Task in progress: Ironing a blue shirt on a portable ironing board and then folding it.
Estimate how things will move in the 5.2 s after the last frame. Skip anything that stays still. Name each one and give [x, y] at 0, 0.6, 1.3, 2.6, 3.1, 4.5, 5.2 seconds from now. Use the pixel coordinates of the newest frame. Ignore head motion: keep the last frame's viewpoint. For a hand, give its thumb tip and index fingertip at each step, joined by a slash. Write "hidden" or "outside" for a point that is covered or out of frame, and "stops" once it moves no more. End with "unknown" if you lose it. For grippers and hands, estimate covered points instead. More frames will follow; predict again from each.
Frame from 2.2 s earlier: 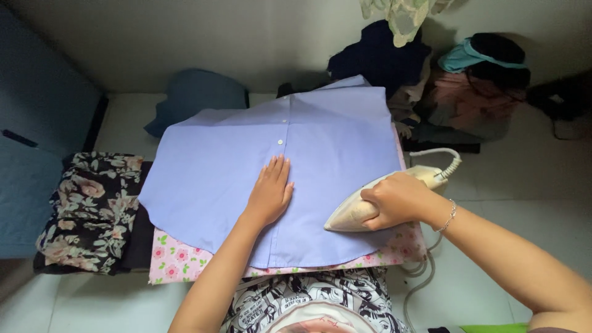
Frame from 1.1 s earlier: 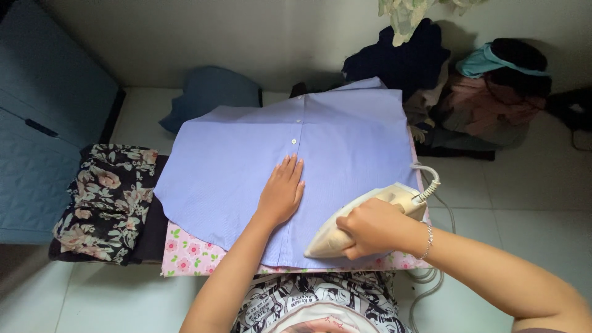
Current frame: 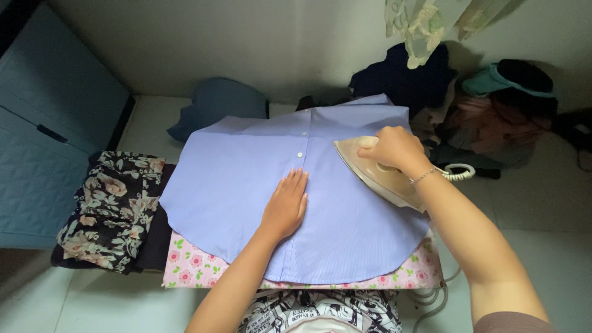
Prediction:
cream electric iron: [384, 172] [371, 179] [357, 207] [358, 210] [358, 172] [375, 163] [373, 182]
left hand: [305, 195]/[305, 173] [290, 185]/[291, 165] [289, 186]/[292, 168] [291, 192]/[294, 171] [294, 195]/[295, 172] [296, 195]/[295, 171] [295, 171]/[296, 151]
right hand: [362, 156]/[380, 152] [346, 175]/[361, 165] [336, 215]/[346, 203] [335, 218]/[344, 203] [331, 164]/[347, 152] [354, 141]/[374, 140] [348, 178]/[362, 166]

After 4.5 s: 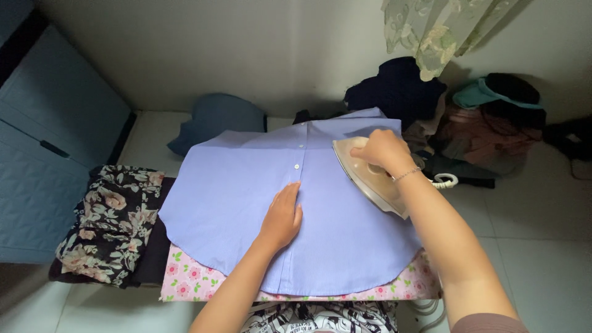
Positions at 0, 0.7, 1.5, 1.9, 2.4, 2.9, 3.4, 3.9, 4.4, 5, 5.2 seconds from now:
cream electric iron: [375, 174] [373, 193] [403, 182] [426, 195] [453, 217] [478, 215] [472, 215] [465, 221] [484, 228] [468, 226] [468, 226]
left hand: [299, 206]/[297, 183] [297, 183]/[298, 163] [297, 183]/[300, 162] [295, 184]/[299, 162] [350, 183]/[351, 159] [468, 233]/[484, 209] [466, 245]/[481, 215] [465, 249]/[479, 223] [434, 201]/[446, 166] [249, 171]/[239, 149] [245, 178]/[237, 158]
right hand: [354, 153]/[373, 151] [349, 189]/[363, 178] [383, 158]/[404, 157] [412, 170]/[428, 172] [447, 192]/[466, 195] [476, 208]/[493, 214] [473, 223]/[481, 224] [466, 232]/[473, 231] [510, 220]/[539, 225] [290, 173]/[301, 149] [270, 180]/[289, 152]

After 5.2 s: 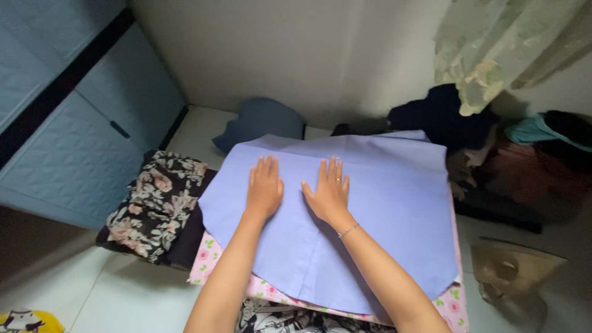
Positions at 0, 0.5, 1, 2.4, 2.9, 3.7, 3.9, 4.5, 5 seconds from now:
light blue button-up shirt: [331, 218] [333, 218] [348, 227] [345, 230] [341, 225] stops
left hand: [279, 180]/[274, 160] [288, 193]/[279, 172] [309, 210]/[296, 188] [249, 211]/[239, 205] [232, 241]/[225, 205] [244, 203]/[239, 185] [251, 210]/[237, 189] [235, 199]/[234, 178] [236, 204]/[245, 183]
right hand: [303, 185]/[325, 161] [299, 197]/[321, 168] [320, 213]/[338, 180] [256, 216]/[256, 197] [242, 229]/[242, 208] [253, 193]/[241, 174] [246, 183]/[242, 165] [242, 234]/[236, 209] [232, 303]/[217, 289]

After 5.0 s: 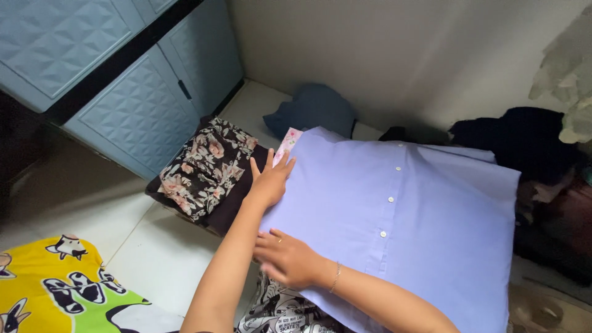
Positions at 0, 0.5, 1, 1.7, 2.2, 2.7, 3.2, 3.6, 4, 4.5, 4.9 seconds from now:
cream electric iron: [550, 310] [550, 310] [550, 310] [561, 317] [530, 302] [587, 293] [493, 194] [363, 161] [357, 156] [347, 153] [332, 142]
left hand: [282, 178]/[295, 159] [326, 165]/[317, 143] [352, 166]/[344, 136] [566, 325]/[576, 307] [547, 328]/[546, 318] [536, 257]/[547, 240] [372, 156]/[382, 140] [293, 152]/[286, 142] [290, 154]/[286, 141] stops
right hand: [266, 269]/[254, 252] [357, 185]/[381, 166] [399, 187]/[408, 171] [579, 318]/outside [534, 321]/[543, 330] outside [500, 179]/[522, 172] [342, 150]/[361, 142] [332, 145]/[350, 139] [323, 139]/[338, 130] [310, 126]/[326, 120]

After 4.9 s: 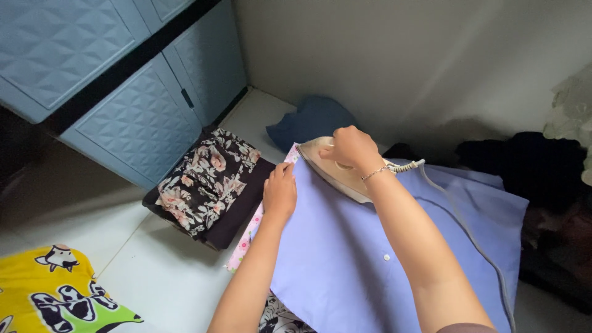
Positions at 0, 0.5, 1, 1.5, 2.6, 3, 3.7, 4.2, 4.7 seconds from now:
cream electric iron: [342, 168] [360, 183] [362, 189] [341, 173] [351, 201] [335, 193] [351, 210] [335, 200] [339, 212]
left hand: [295, 178]/[292, 164] [294, 179]/[292, 165] [293, 179]/[291, 164] [288, 179]/[296, 169] [290, 180]/[287, 166] [285, 183]/[281, 166] [279, 181]/[278, 164] [275, 195]/[269, 174] [275, 194]/[268, 174]
right hand: [323, 154]/[340, 148] [339, 167]/[356, 160] [341, 176]/[356, 165] [321, 158]/[338, 152] [330, 182]/[350, 182] [315, 175]/[335, 176] [329, 197]/[346, 188] [315, 188]/[330, 178] [319, 205]/[331, 190]

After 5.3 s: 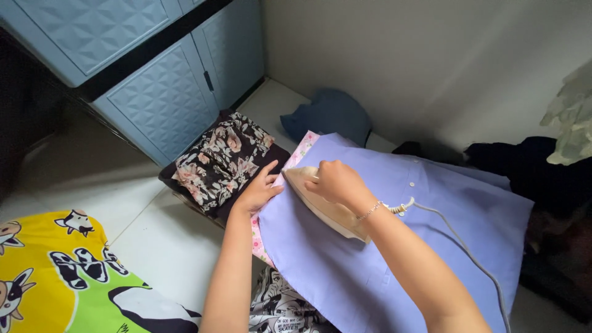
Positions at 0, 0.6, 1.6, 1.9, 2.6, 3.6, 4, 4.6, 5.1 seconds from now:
cream electric iron: [327, 202] [336, 221] [340, 230] [351, 239] [482, 228] outside outside outside outside
left hand: [282, 189]/[277, 162] [292, 168]/[299, 157] [303, 175]/[313, 160] [303, 176]/[313, 162] [378, 176]/[384, 168] outside outside [560, 293]/outside [395, 152]/[399, 142]
right hand: [307, 184]/[327, 180] [312, 206]/[329, 200] [313, 215]/[333, 213] [325, 226]/[343, 223] [464, 193]/[484, 207] outside outside outside [550, 234]/[563, 232]

